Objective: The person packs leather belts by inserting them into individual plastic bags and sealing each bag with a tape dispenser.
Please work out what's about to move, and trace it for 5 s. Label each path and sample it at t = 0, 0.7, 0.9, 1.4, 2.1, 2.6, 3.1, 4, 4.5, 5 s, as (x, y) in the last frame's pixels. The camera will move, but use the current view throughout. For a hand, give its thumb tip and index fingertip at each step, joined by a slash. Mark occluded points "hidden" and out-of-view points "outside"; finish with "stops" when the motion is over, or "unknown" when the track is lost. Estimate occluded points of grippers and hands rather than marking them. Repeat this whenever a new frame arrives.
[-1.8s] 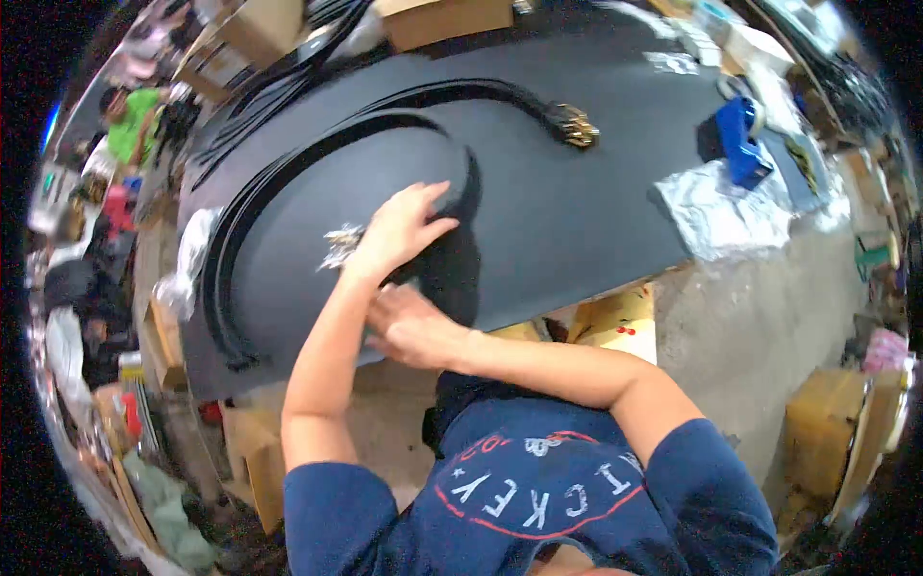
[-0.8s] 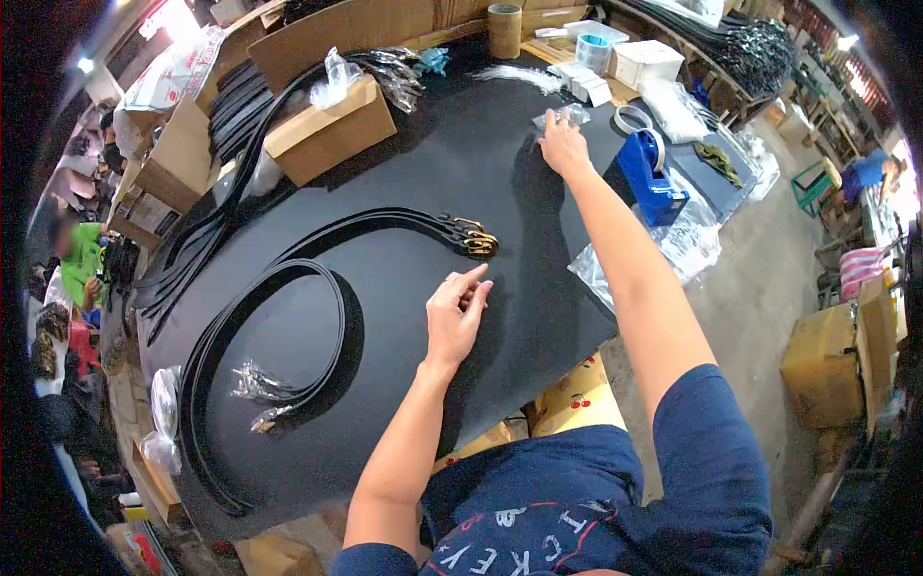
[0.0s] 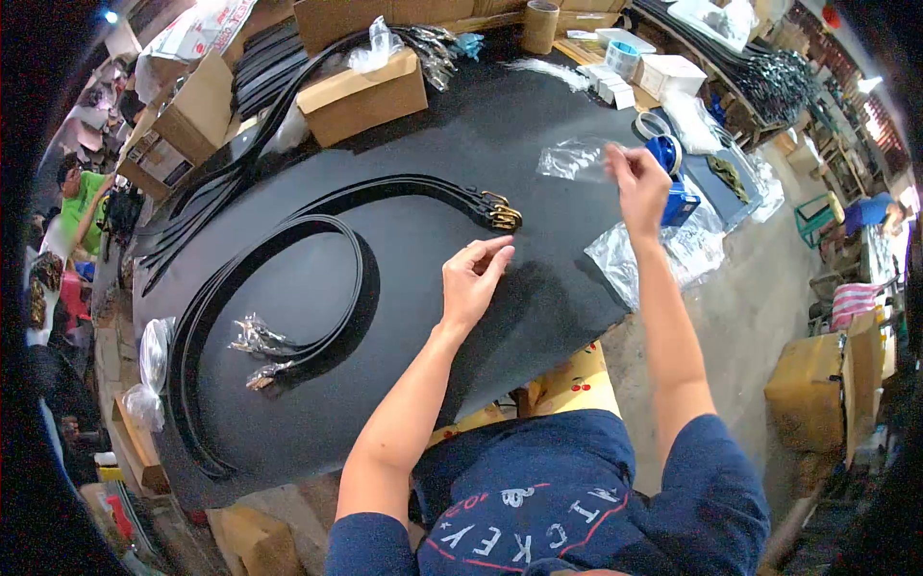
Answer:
small clear plastic bag: (574, 160) (515, 256) (525, 251) (467, 234) (346, 228) (368, 231) (321, 239) (304, 235) (307, 238) (312, 237)
black leather belt with gold buckle: hidden hidden hidden hidden (382, 209) (405, 224) (351, 245) (348, 214) stops
left hand: (504, 251)/(505, 238) (524, 267)/(534, 267) (518, 264)/(527, 267) (491, 256)/(495, 252) (371, 229)/(372, 232) (384, 231)/(373, 228) (335, 234)/(323, 234) (324, 236)/(322, 229) (326, 236)/(323, 231) (328, 233)/(330, 225)
right hand: (610, 148)/(612, 158) (548, 265)/(541, 265) (554, 261)/(552, 262) (521, 235)/(513, 242) (482, 257)/(462, 236) (485, 273)/(453, 269) (387, 286)/(387, 275) (383, 249)/(390, 239) stops

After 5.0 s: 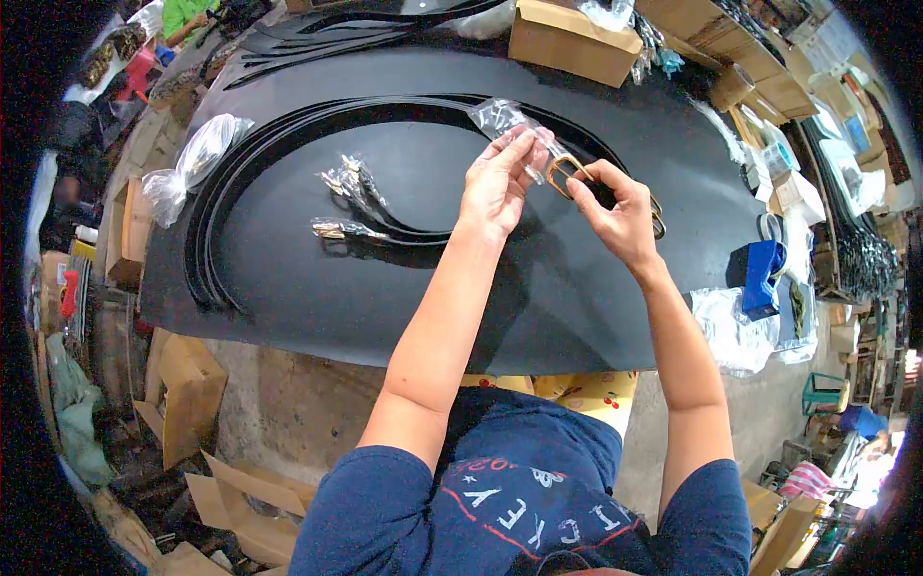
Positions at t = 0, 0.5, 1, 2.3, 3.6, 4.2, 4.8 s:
small clear plastic bag: (516, 127) (539, 117) (541, 124) (602, 131) (670, 306) (663, 300) (658, 298)
black leather belt with gold buckle: (562, 135) (606, 166) (600, 168) (549, 141) (590, 208) (580, 201) (598, 209)
left hand: (524, 134)/(523, 128) (562, 145)/(559, 131) (568, 149)/(564, 129) (608, 177)/(607, 163) (658, 295)/(659, 293) (651, 283)/(650, 262) (648, 279)/(645, 273)
right hand: (572, 187)/(577, 182) (586, 162)/(616, 126) (609, 188)/(616, 151) (623, 187)/(630, 172) (678, 316)/(681, 319) stops

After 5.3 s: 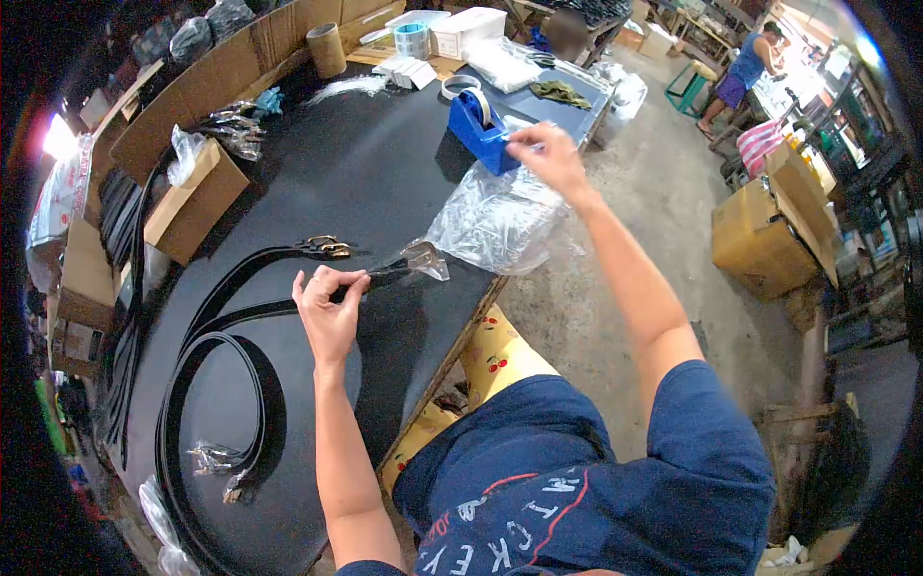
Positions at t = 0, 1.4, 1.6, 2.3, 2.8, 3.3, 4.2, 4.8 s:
small clear plastic bag: (418, 262) (433, 274) (432, 274) (434, 274) (437, 268) (445, 263) (433, 267) (438, 269)
black leather belt with gold buckle: (267, 310) (279, 307) (278, 307) (279, 307) (278, 302) (288, 295) (302, 298) (307, 296)
left hand: (363, 278)/(359, 282) (372, 288)/(369, 288) (372, 289)/(369, 289) (371, 288)/(369, 288) (372, 287)/(368, 289) (374, 298)/(370, 296) (369, 308)/(365, 295) (373, 300)/(376, 292)
right hand: (508, 150)/(512, 139) (524, 134)/(518, 135) (527, 140)/(521, 140) (524, 146)/(520, 151) (512, 165)/(508, 169) (418, 271)/(415, 262) (371, 295)/(393, 274) (382, 310)/(391, 291)

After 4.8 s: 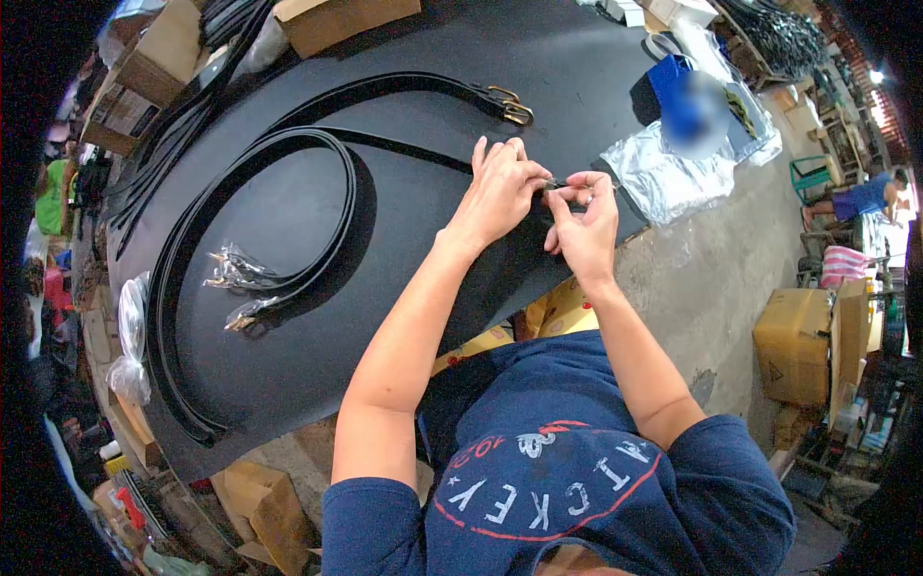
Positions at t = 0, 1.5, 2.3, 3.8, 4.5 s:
small clear plastic bag: (567, 189) (571, 191) (546, 204) (283, 354) hidden
black leather belt with gold buckle: (411, 150) (404, 148) (389, 144) (359, 196) hidden
left hand: (538, 180)/(544, 175) (539, 186)/(540, 179) (537, 206)/(545, 200) (410, 400)/(410, 402) (431, 446)/(434, 443)
right hand: (552, 194)/(571, 182) (593, 197)/(598, 172) (604, 220)/(602, 210) (634, 316)/(627, 316) (536, 293)/(530, 290)

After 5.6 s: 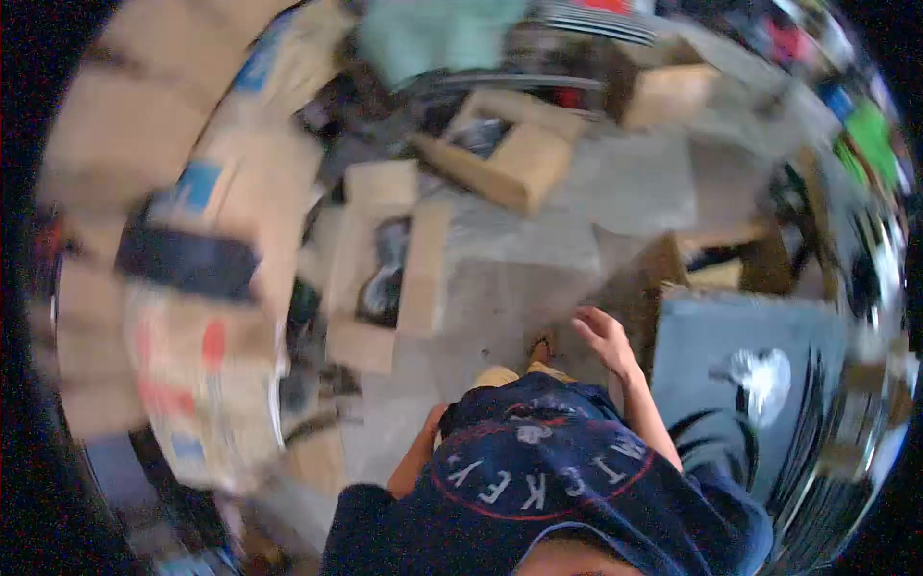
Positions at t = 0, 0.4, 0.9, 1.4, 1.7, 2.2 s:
left hand: (452, 394)/(452, 396) (397, 300)/(400, 307) (571, 142)/(566, 144) (759, 168)/(754, 170) (835, 182)/(833, 187) (883, 227)/(882, 227)
right hand: (576, 325)/(577, 314) (675, 238)/(681, 228) (728, 281)/(729, 280) (706, 293)/(714, 292) (702, 292)/(707, 296) (727, 222)/(725, 228)

